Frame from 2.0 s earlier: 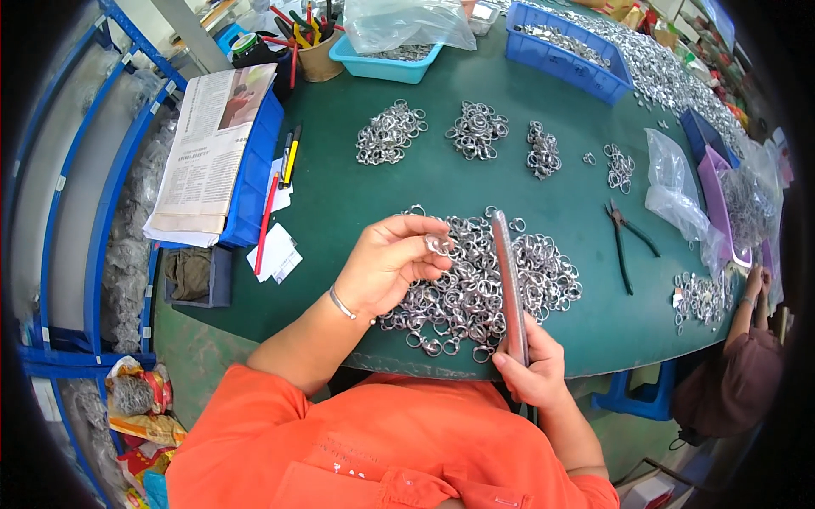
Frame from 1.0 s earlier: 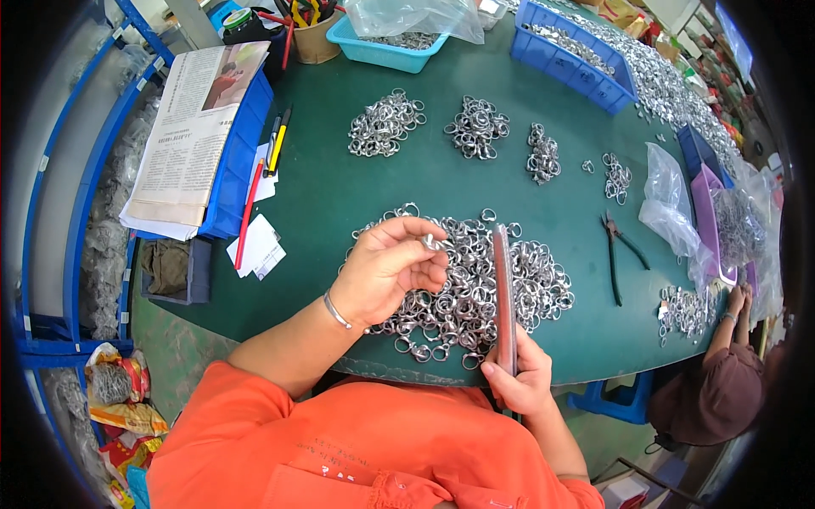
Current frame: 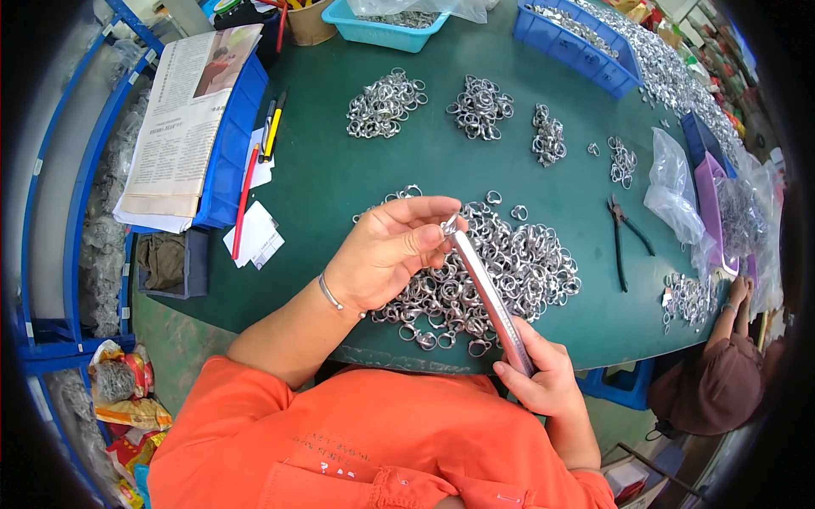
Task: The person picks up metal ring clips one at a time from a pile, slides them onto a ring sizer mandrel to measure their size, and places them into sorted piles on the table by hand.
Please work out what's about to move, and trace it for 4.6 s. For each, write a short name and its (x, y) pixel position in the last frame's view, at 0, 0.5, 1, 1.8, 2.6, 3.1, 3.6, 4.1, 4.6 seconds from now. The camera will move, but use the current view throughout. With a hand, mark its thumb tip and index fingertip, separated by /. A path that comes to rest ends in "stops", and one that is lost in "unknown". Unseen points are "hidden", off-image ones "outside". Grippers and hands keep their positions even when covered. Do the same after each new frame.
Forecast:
metal ring sizer mandrel: (493, 303) (466, 298) (458, 292) (645, 243) (565, 297) (535, 304) (530, 302) (512, 305) (497, 301)
silver metal ring: (450, 227) (489, 318) (483, 311) (633, 179) hidden hidden hidden hidden hidden
silver metal ring: hidden hidden hidden hidden (465, 254) (466, 256) (443, 225) (452, 246) (449, 228)
left hand: (428, 227)/(452, 201) (473, 327)/(484, 279) (471, 336)/(488, 299) (437, 266)/(440, 248) (458, 267)/(461, 229) (459, 269)/(465, 235) (430, 211)/(449, 216) (438, 228)/(454, 218) (437, 215)/(454, 214)
right hand: (500, 368)/(508, 316) (502, 361)/(504, 311) (503, 352)/(504, 318) (646, 234)/(629, 228) (552, 351)/(551, 310) (526, 372)/(525, 327) (523, 375)/(522, 330) (514, 378)/(513, 330) (503, 374)/(504, 323)

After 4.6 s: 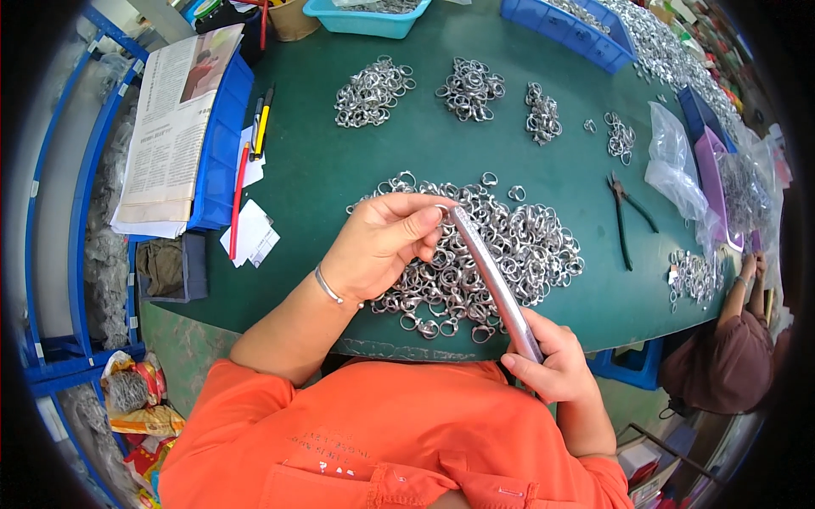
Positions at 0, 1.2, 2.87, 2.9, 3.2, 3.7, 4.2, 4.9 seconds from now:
metal ring sizer mandrel: (498, 286) (457, 288) (457, 284) (458, 282) (498, 280) (599, 247) (592, 246) (538, 196)
silver metal ring: (444, 214) (459, 286) (460, 283) (461, 282) (501, 276) (535, 129) hidden hidden
silver metal ring: (489, 179) (489, 179) (489, 179) (489, 179) (489, 179) (489, 179) (473, 188) (444, 204)
left hand: (431, 201)/(449, 199) (459, 321)/(472, 282) (456, 314)/(469, 275) (458, 313)/(470, 275) (496, 291)/(504, 264) (530, 133)/(532, 118) (490, 183)/(475, 167) (433, 201)/(450, 187)
right hand: (507, 361)/(507, 309) (495, 345)/(485, 297) (502, 339)/(492, 290) (503, 338)/(494, 290) (531, 349)/(517, 294) (583, 289)/(582, 245) (579, 290)/(575, 247) (524, 268)/(515, 209)

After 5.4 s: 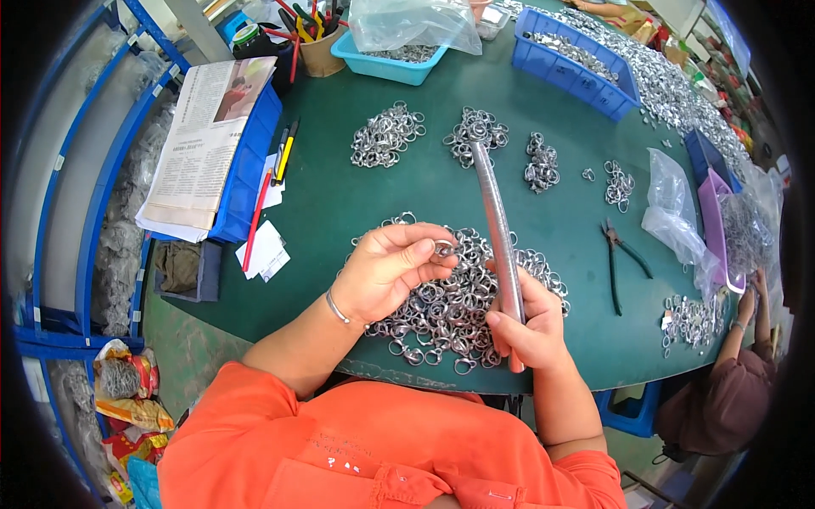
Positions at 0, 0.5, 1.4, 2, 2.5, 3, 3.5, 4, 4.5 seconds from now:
metal ring sizer mandrel: (502, 249) (506, 247) (506, 246) (503, 255) (474, 275) (456, 276) (447, 285) (517, 250) (531, 238)
silver metal ring: (443, 249) (443, 253) (429, 243) (406, 228) (388, 207) (408, 220) (434, 270) (353, 156) hidden
left hand: (424, 240)/(444, 232) (425, 247)/(439, 245) (418, 248)/(431, 230) (397, 215)/(407, 205) (375, 200)/(385, 178) (405, 230)/(407, 190) (432, 286)/(442, 257) (349, 145)/(349, 145) (382, 171)/(378, 166)
right hand: (493, 316)/(491, 264) (493, 310)/(493, 257) (493, 311)/(494, 258) (494, 325)/(492, 272) (486, 335)/(478, 285) (485, 338)/(474, 288) (486, 336)/(473, 286) (508, 313)/(509, 258) (512, 300)/(518, 248)

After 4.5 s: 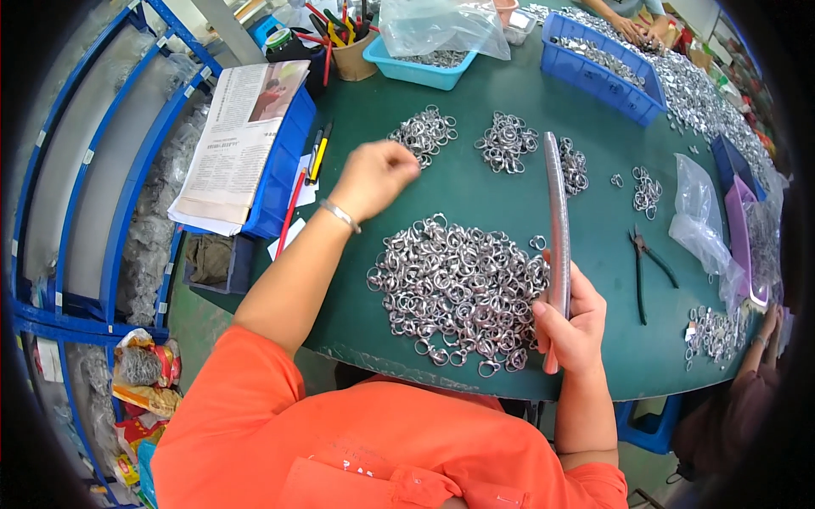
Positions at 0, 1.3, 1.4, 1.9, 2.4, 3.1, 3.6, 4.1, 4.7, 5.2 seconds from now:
metal ring sizer mandrel: (559, 244) (546, 251) (544, 252) (510, 268) (480, 278) (467, 290) (470, 280) (503, 271) (484, 277) (473, 284)
silver metal ring: hidden (435, 216) (430, 213) (421, 204) (435, 208) (483, 290) (465, 255) (405, 186) (424, 201) (484, 283)
left hand: (414, 174)/(410, 169) (431, 219)/(445, 208) (428, 217)/(441, 204) (413, 212)/(434, 194) (421, 223)/(438, 183) (463, 318)/(480, 281) (464, 273)/(466, 261) (385, 178)/(407, 198) (409, 197)/(433, 195) (472, 303)/(484, 273)
right hand: (538, 306)/(546, 254) (528, 318)/(533, 264) (527, 322)/(530, 268) (512, 342)/(512, 290) (508, 345)/(499, 295) (505, 348)/(490, 299) (503, 346)/(491, 295) (510, 338)/(507, 289) (508, 343)/(501, 294) (505, 347)/(493, 294)

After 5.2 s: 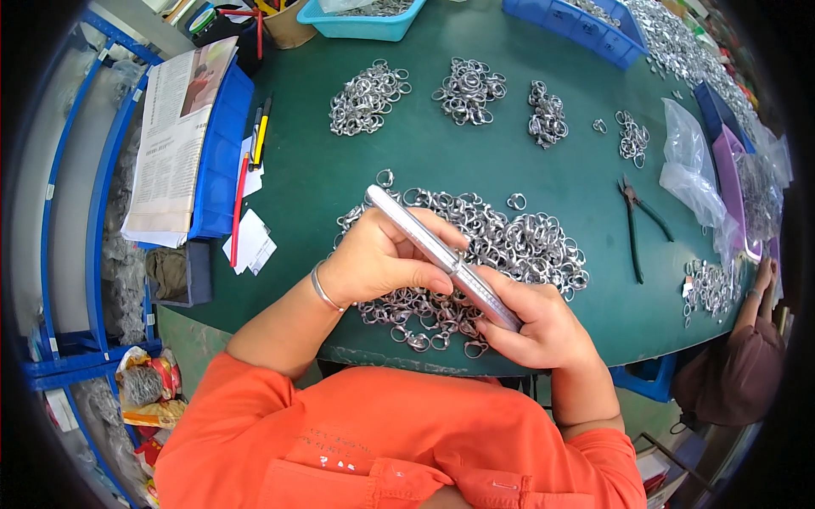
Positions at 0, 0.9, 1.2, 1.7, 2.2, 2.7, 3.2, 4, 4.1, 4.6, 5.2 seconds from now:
metal ring sizer mandrel: (446, 258) (430, 270) (455, 268) (515, 228) (511, 200) (503, 202) (576, 208) (565, 234) (566, 231) (555, 208) (535, 247)
silver metal ring: (456, 266) (441, 279) (451, 261) (365, 168) (503, 135) (590, 127) (600, 127) stops
silver metal ring: (385, 178) (385, 178) (385, 178) (385, 178) (385, 178) (385, 178) (385, 178) (395, 188) (402, 206) (419, 223) (447, 250)
left hand: (447, 282)/(457, 245) (441, 300)/(450, 266) (451, 274)/(457, 247) (325, 150)/(377, 161) (492, 118)/(503, 124) (588, 116)/(586, 116) (459, 122)/(459, 120) (395, 183)/(386, 185) (395, 198)/(388, 200) (432, 226)/(432, 215) (423, 234)/(442, 235)
right hand: (491, 325)/(471, 268) (484, 332)/(460, 278) (487, 342)/(457, 286) (506, 297)/(503, 237) (509, 300)/(517, 233) (510, 304)/(518, 236) (535, 284)/(546, 222) (531, 298)/(538, 240) (531, 294)/(538, 236) (521, 275)/(526, 211) (513, 312)/(516, 257)

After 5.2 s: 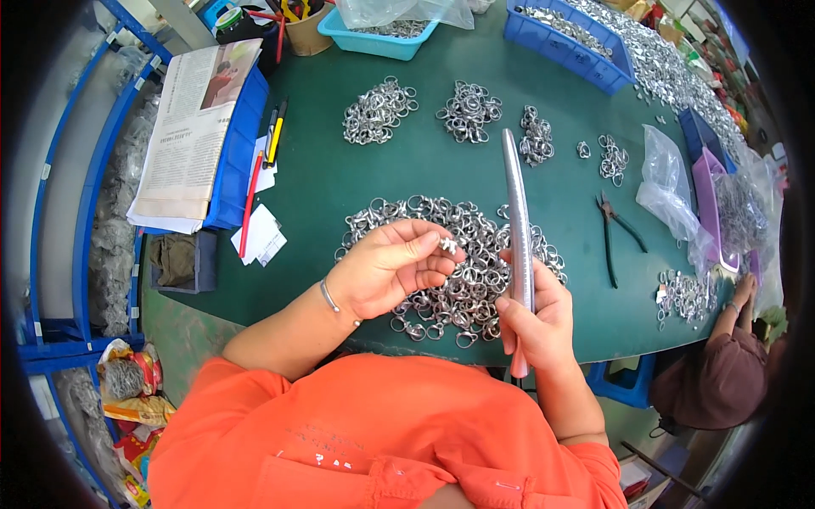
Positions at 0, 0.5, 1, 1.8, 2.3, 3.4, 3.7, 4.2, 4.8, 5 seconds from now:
metal ring sizer mandrel: (521, 248) (528, 257) (519, 248) (467, 261) (442, 271) (449, 279) (443, 290) (464, 282) (535, 278) (531, 289)
silver metal ring: (448, 246) (444, 248) (421, 215) (409, 191) (438, 259) (430, 250) (443, 280) (463, 266) (543, 260) (513, 187)
left hand: (427, 233)/(444, 234) (425, 239)/(440, 233) (415, 219)/(429, 198) (392, 193)/(400, 176) (424, 275)/(434, 223) (418, 270)/(431, 238) (432, 310)/(448, 273) (455, 289)/(468, 262) (535, 268)/(540, 260) (505, 193)/(508, 185)
right hand: (502, 302)/(504, 256) (507, 309)/(511, 265) (508, 318)/(511, 271) (498, 326)/(486, 277) (486, 330)/(465, 279) (492, 337)/(472, 288) (493, 341)/(474, 292) (494, 351)/(478, 297) (525, 345)/(531, 295) (527, 357)/(527, 310)

